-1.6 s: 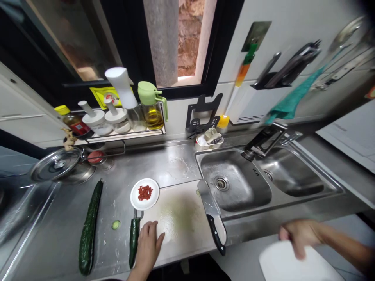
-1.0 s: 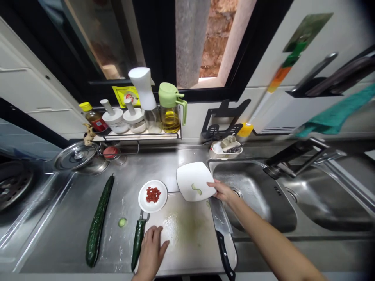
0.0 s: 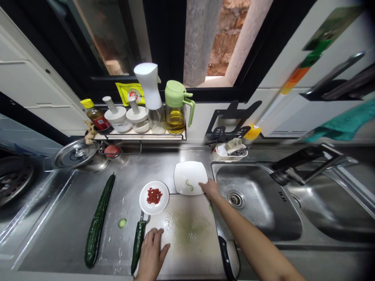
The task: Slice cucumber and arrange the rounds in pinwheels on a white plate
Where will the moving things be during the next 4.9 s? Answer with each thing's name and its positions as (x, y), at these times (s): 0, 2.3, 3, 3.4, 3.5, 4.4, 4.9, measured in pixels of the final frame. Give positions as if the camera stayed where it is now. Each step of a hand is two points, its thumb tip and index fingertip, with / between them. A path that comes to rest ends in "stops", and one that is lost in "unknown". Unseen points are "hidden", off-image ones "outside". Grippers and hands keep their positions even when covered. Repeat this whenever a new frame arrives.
cut cucumber piece: (138, 246) (185, 238) (187, 232) stops
black-handled kitchen knife: (221, 236) (221, 236) (218, 225) (205, 233) (205, 234) (199, 242) (200, 244)
left hand: (164, 242)/(163, 230) (187, 242)/(191, 228) (188, 234)/(190, 222) (190, 234)/(191, 223) (190, 233)/(192, 224) (188, 235)/(191, 228) (188, 235)/(191, 227)
right hand: (199, 183)/(203, 179) outside (227, 244)/(222, 228) (222, 253)/(212, 238) unknown

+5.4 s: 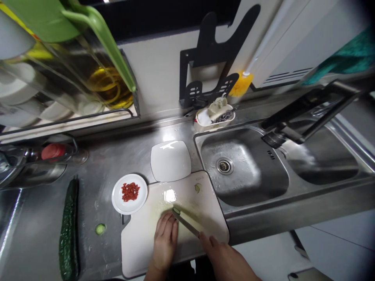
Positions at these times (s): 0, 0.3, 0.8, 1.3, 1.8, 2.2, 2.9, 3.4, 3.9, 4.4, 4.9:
black-handled kitchen knife: (189, 226) (188, 225) (185, 222) (183, 219) (180, 216) (179, 215) (190, 227) (188, 225) (183, 220) (179, 215) (185, 217)
right hand: (221, 253)/(200, 239) (219, 251)/(200, 239) (215, 248)/(197, 237) (208, 240)/(194, 233) (204, 234)/(192, 229) (202, 232)/(190, 223) (221, 253)/(202, 241) (217, 248)/(200, 240) (210, 241)/(195, 236) (202, 234)/(191, 227) (212, 240)/(196, 229)

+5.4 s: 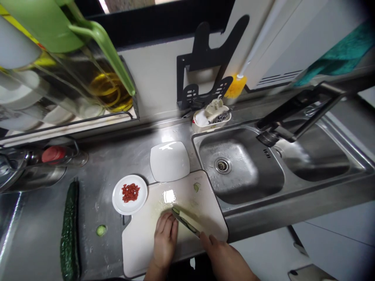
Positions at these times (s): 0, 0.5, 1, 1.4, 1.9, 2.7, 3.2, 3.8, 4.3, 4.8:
black-handled kitchen knife: (189, 226) (188, 225) (183, 220) (181, 216) (179, 214) (189, 226) (188, 225) (185, 222) (182, 218) (184, 221)
cucumber round: hidden hidden hidden (178, 208) (185, 202) stops
right hand: (220, 251)/(202, 241) (217, 247)/(200, 239) (209, 239)/(196, 235) (203, 233)/(192, 230) (202, 230)/(191, 224) (219, 249)/(202, 241) (218, 247)/(202, 240) (210, 242)/(198, 238) (204, 236)/(194, 234) unknown

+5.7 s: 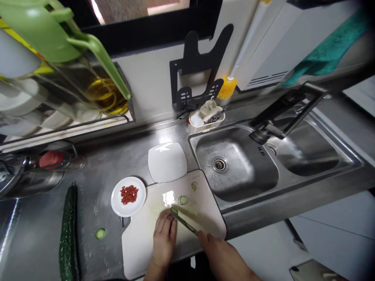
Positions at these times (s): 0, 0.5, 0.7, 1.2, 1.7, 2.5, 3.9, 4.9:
black-handled kitchen knife: (187, 226) (184, 222) (183, 221) (182, 218) (186, 225) (183, 221) (188, 220) (184, 222)
right hand: (216, 247)/(201, 240) (211, 242)/(198, 238) (208, 239)/(196, 236) (208, 239)/(195, 235) (214, 246)/(198, 240) (207, 239)/(196, 237) (214, 245)/(198, 235) (214, 244)/(197, 236)

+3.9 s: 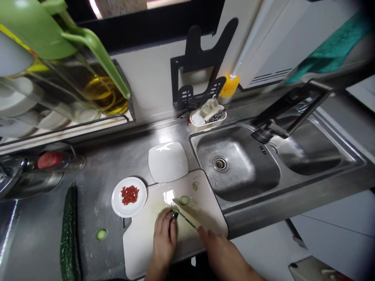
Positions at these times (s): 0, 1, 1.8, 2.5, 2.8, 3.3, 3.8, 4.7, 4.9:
cut cucumber piece: (173, 219) (171, 219) (172, 219) (172, 218) (172, 218) (173, 218) (173, 218) (164, 233) (164, 233)
black-handled kitchen knife: (189, 220) (185, 222) (187, 224) (186, 223) (184, 221) (182, 219) (179, 215) (203, 203) (204, 207)
left hand: (171, 222)/(173, 211) (171, 221)/(173, 213) (173, 222)/(175, 214) (172, 222)/(174, 214) (172, 222)/(174, 214) (172, 221)/(175, 214) (172, 222)/(175, 213) (199, 218)/(201, 209) (196, 209)/(198, 200)
right hand: (216, 246)/(200, 235) (216, 245)/(199, 237) (217, 246)/(200, 239) (211, 240)/(198, 236) (209, 237)/(196, 236) (204, 235)/(194, 232) (201, 230)/(191, 226) (222, 224)/(206, 207) (224, 227)/(208, 210)

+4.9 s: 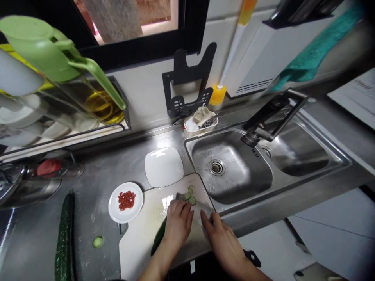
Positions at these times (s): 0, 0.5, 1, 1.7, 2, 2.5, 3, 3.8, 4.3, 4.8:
cut cucumber piece: (159, 236) (163, 231) (166, 227) (165, 224) stops
black-handled kitchen knife: (199, 209) (197, 218) (184, 225) (183, 229) (184, 231) (184, 230) (182, 228) (178, 225) (176, 222) (173, 220)
left hand: (191, 211)/(193, 203) (183, 206)/(185, 200) (169, 226)/(169, 218) stops
right hand: (218, 229)/(202, 212) (222, 239)/(204, 221) (209, 246)/(194, 236) (214, 250)/(196, 240) (214, 250)/(197, 243) (213, 246)/(197, 243) (208, 245)/(196, 242) (203, 238)/(192, 239) (198, 236)/(189, 237) (192, 231)/(186, 233)

